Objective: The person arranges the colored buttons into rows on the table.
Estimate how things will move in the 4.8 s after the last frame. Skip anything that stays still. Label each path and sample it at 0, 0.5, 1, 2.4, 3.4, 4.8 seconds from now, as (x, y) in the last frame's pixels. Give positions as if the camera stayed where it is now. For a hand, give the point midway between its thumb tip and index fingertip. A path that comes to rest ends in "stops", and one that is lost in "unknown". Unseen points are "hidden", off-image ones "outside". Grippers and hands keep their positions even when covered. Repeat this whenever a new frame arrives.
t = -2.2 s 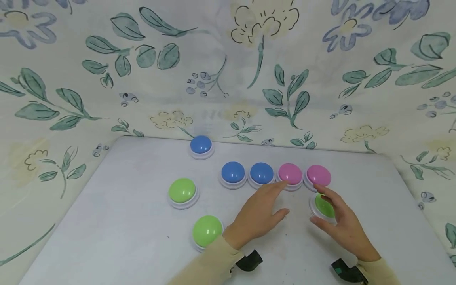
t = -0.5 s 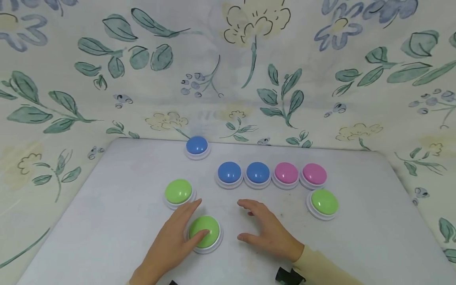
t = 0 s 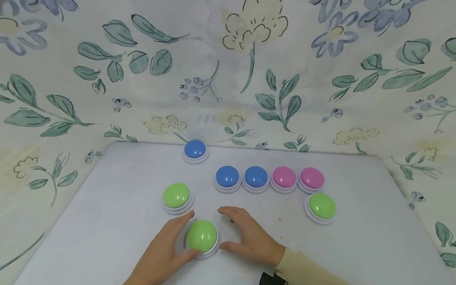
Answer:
green push button: (202, 237) (202, 238) (203, 239) (215, 236) (236, 227) (267, 213)
left hand: (188, 230) (188, 236) (188, 237) (199, 235) (220, 225) (250, 210)
right hand: (209, 225) (196, 232) (195, 234) (207, 232) (228, 224) (257, 211)

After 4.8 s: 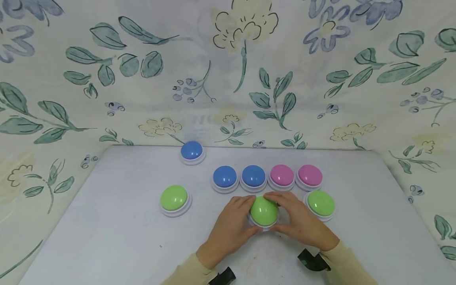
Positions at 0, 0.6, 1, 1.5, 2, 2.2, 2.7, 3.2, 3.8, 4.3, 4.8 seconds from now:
green push button: (264, 213) (273, 208) (279, 205) (283, 205) (285, 205) (286, 206) stops
left hand: (247, 210) (257, 206) (262, 203) (266, 203) (269, 203) (270, 204) (273, 205) unknown
right hand: (254, 211) (264, 206) (269, 205) (272, 204) (275, 204) (276, 204) (278, 205) (280, 203) (280, 202) stops

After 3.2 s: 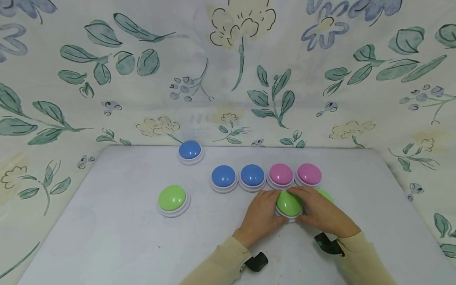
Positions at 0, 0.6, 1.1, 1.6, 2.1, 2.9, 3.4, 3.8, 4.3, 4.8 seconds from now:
right hand: (279, 202) (279, 202) (279, 202) (276, 200) (265, 201) (238, 199) (221, 198) (207, 198) (194, 196) (180, 194)

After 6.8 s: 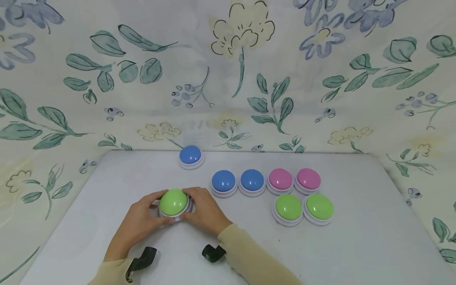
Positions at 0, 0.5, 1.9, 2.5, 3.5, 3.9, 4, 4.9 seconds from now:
green push button: (174, 203) (177, 203) (201, 205) (213, 207) (230, 208) (234, 208) (236, 209) (245, 210)
left hand: (162, 204) (165, 203) (187, 206) (198, 207) (214, 208) (219, 208) (219, 208) (230, 209)
right hand: (172, 202) (175, 202) (199, 205) (210, 206) (225, 208) (229, 207) (230, 207) (238, 207)

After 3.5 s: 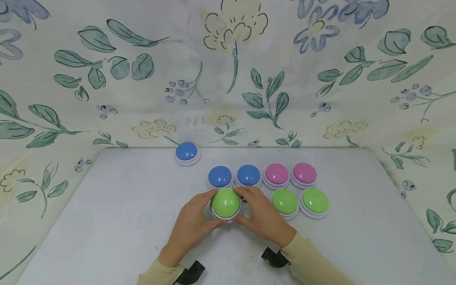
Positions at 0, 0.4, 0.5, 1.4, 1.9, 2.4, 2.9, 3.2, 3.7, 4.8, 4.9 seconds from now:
green push button: (226, 204) (231, 204) (232, 205) (241, 206) (245, 205) (250, 204) stops
left hand: (211, 205) (215, 205) (216, 205) (226, 205) (230, 204) (236, 204) (238, 205) (239, 204) (236, 200) (208, 177) (205, 176)
right hand: (221, 204) (225, 203) (226, 204) (234, 203) (238, 202) (242, 202) (244, 202) (244, 202) (244, 201) (233, 186) (231, 183)

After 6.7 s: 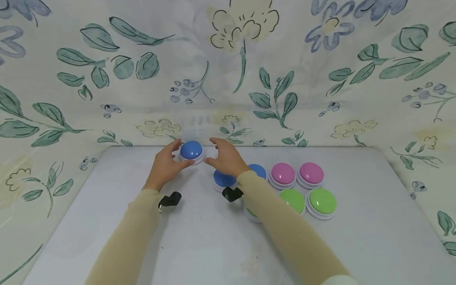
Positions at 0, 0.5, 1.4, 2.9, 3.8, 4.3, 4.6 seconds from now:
blue push button: (192, 151) (192, 151) (191, 151) (184, 155) (186, 164) (189, 169) (192, 173)
left hand: (176, 150) (174, 151) (177, 153) (171, 158) (171, 167) (173, 172) (176, 177)
right hand: (197, 149) (190, 151) (188, 152) (182, 154) (185, 163) (188, 169) (191, 173)

